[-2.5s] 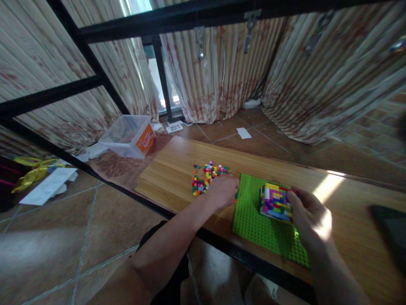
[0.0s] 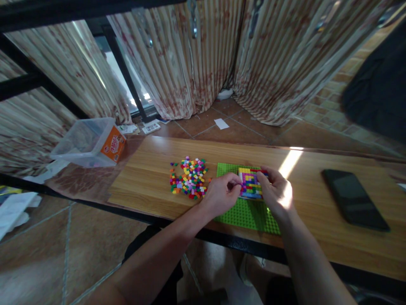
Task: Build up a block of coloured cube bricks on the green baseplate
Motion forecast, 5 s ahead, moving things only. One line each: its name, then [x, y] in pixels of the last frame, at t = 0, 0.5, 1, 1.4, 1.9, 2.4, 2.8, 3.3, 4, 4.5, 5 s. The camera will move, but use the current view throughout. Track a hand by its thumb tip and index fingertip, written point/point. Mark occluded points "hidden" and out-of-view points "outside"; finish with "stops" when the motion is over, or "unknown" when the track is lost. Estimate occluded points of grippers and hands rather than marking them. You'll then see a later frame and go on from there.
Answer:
left hand: [240, 187]/[242, 186] [245, 187]/[243, 188] [244, 188]/[242, 187] [244, 188]/[242, 186] [244, 188]/[242, 186] [242, 182]/[242, 185] [242, 183]/[242, 177] [221, 170]/[224, 166] [206, 194]/[210, 196] [209, 188]/[210, 194] [206, 190]/[208, 189]
right hand: [258, 172]/[259, 169] [257, 171]/[258, 169] [257, 172]/[258, 169] [257, 171]/[258, 169] [257, 172]/[258, 169] [261, 168]/[260, 168] [270, 167]/[264, 169] [281, 164]/[267, 168] [270, 166]/[266, 169] [265, 167]/[263, 169] [265, 166]/[262, 167]

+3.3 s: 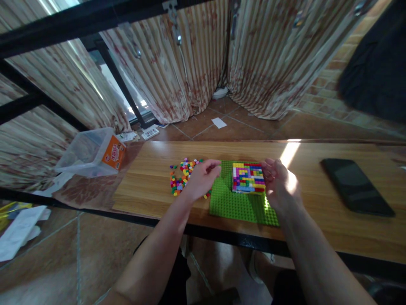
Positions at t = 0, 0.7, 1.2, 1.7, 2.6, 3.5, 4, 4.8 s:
small dark brick: hidden hidden hidden [211, 187] [235, 187] [235, 183] [235, 183] hidden
left hand: [219, 169]/[222, 165] [206, 193]/[211, 196] [209, 188]/[211, 193] [207, 190]/[209, 189] [232, 189]/[236, 192] [233, 188]/[235, 188] [234, 191]/[236, 182] [237, 184]/[234, 180]
right hand: [277, 158]/[265, 163] [267, 161]/[264, 164] [262, 163]/[261, 164] [262, 161]/[260, 163] [261, 161]/[260, 163] stops

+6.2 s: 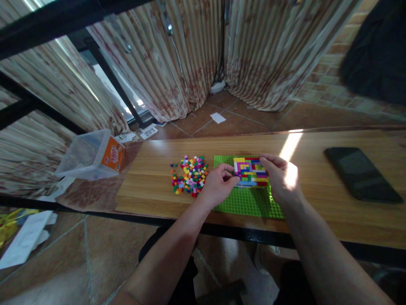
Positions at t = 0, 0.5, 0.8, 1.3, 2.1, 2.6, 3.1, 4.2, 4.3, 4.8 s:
yellow brick: hidden hidden hidden [208, 194] [215, 179] [230, 173] [229, 172] [210, 170] [212, 170] [239, 179]
left hand: [238, 180]/[235, 173] [240, 180]/[236, 172] [231, 173]/[233, 169] [207, 191]/[211, 192] [212, 182]/[215, 184] [226, 175]/[232, 175] [226, 175]/[232, 174] [206, 172]/[213, 172] [210, 171]/[216, 172] [237, 180]/[244, 181]

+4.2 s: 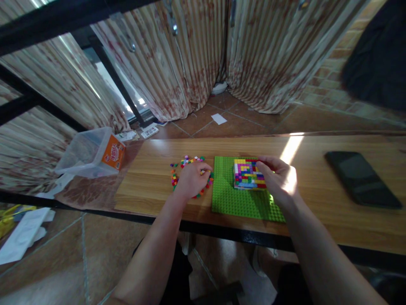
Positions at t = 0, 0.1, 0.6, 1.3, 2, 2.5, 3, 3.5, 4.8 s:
yellow brick: [210, 171] [213, 170] [240, 180] [240, 182] [239, 182] [238, 181] hidden hidden hidden
left hand: [206, 172]/[213, 173] [210, 172]/[216, 173] [238, 181]/[244, 182] [239, 183]/[244, 185] [240, 184]/[244, 185] [236, 183]/[242, 182] [236, 177]/[235, 174] [235, 178]/[234, 175] [209, 175]/[212, 176]

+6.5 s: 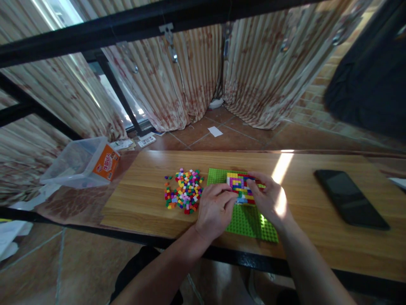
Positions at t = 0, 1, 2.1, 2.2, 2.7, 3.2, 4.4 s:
small cube brick: hidden hidden hidden hidden [215, 188] [240, 197] hidden
left hand: [235, 197]/[239, 198] [231, 197]/[232, 192] [203, 191]/[205, 194] [203, 191]/[206, 194] [212, 189]/[215, 190] [238, 199]/[242, 195] [238, 199]/[241, 203]

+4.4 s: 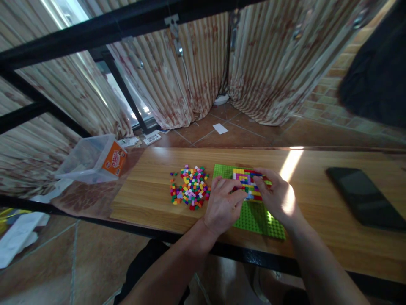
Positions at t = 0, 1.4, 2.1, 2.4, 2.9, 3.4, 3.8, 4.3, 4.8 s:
light blue brick: hidden hidden [202, 191] [225, 196] [246, 198] [250, 196] stops
left hand: [244, 196]/[246, 200] [178, 201]/[181, 198] [202, 196]/[201, 195] [227, 200]/[227, 199] [246, 199]/[247, 201] [251, 195]/[252, 196] [250, 196]/[252, 197] [249, 199]/[252, 199] [248, 198]/[253, 191]
right hand: [255, 176]/[252, 172] [256, 178]/[254, 173] [256, 176]/[253, 172] [256, 176]/[253, 172] [256, 175]/[252, 171] [256, 176]/[252, 171] [256, 176]/[252, 171] [255, 176]/[252, 171] [264, 172]/[261, 168]

